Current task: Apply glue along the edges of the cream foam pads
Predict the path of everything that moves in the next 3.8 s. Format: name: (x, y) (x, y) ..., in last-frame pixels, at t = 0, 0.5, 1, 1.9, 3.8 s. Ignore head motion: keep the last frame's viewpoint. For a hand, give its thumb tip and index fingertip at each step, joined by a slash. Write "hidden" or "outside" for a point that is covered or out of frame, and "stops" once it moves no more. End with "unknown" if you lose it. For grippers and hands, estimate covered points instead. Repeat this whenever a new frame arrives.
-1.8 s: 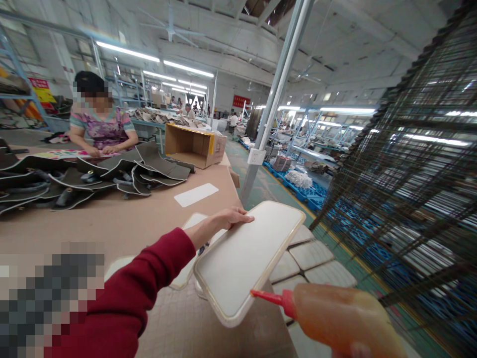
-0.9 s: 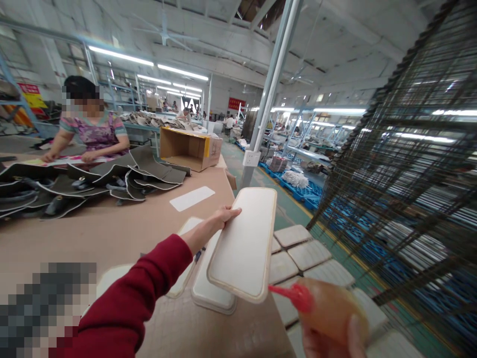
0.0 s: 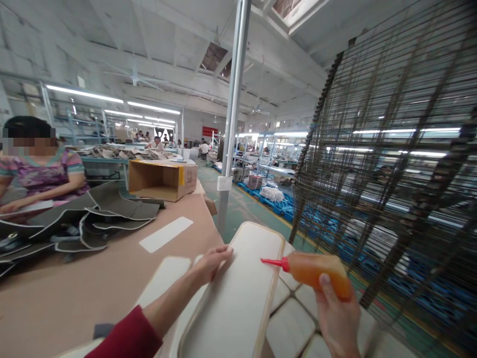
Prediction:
amber glue bottle with red nozzle: (315, 271) (302, 293) (288, 319) (290, 308) hidden
left hand: (237, 256)/(240, 251) (231, 261)/(243, 243) (232, 260)/(245, 240) (227, 259)/(236, 240) unknown

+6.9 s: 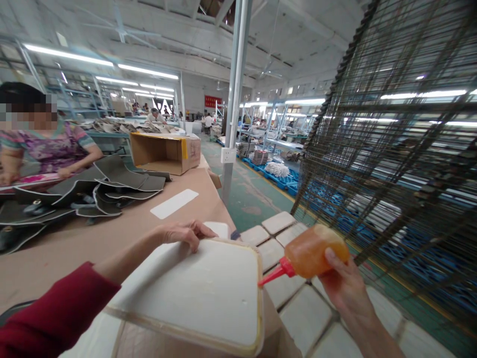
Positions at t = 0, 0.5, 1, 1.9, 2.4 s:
cream foam pad: (192, 288) (192, 281) (191, 274) (231, 245) (243, 247)
amber glue bottle with red nozzle: (313, 252) (309, 256) (307, 258) (293, 263) (302, 258)
left hand: (191, 252)/(220, 250) (190, 248)/(216, 245) (188, 246)/(214, 239) (216, 230)/(211, 215) (228, 238)/(219, 224)
right hand: (326, 247)/(323, 239) (321, 252)/(318, 247) (319, 254)/(316, 250) (298, 266)/(291, 261) (315, 253)/(306, 249)

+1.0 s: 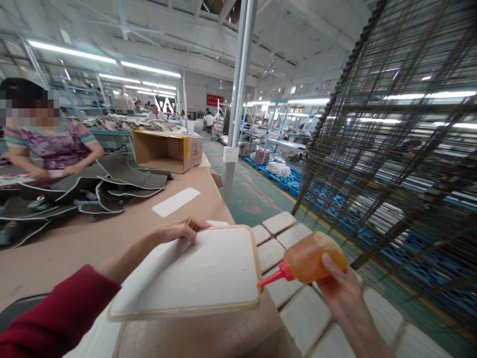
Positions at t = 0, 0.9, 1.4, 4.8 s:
cream foam pad: (194, 272) (234, 244) (246, 246) hidden
amber glue bottle with red nozzle: (311, 259) (296, 263) (305, 259) (329, 260)
left hand: (191, 244)/(217, 238) (219, 229)/(214, 214) (231, 237)/(222, 222) unknown
right hand: (323, 255)/(320, 251) (301, 266)/(294, 261) (319, 254)/(309, 249) (347, 261)/(333, 254)

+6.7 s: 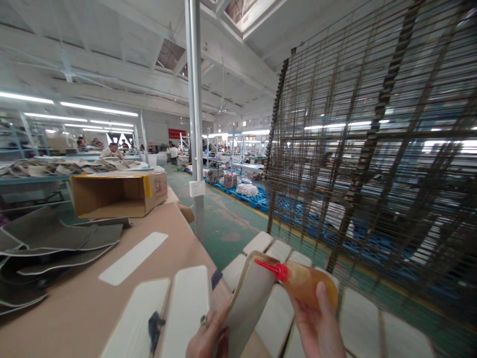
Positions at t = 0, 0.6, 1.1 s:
cream foam pad: (247, 303) (247, 301) (233, 310)
amber glue bottle with red nozzle: (307, 285) (302, 283) (297, 293)
left hand: (217, 330)/(228, 301) (218, 326)/(228, 296) (219, 322)/(230, 287)
right hand: (319, 280)/(310, 272) (313, 277)/(306, 270) (305, 288)/(298, 282)

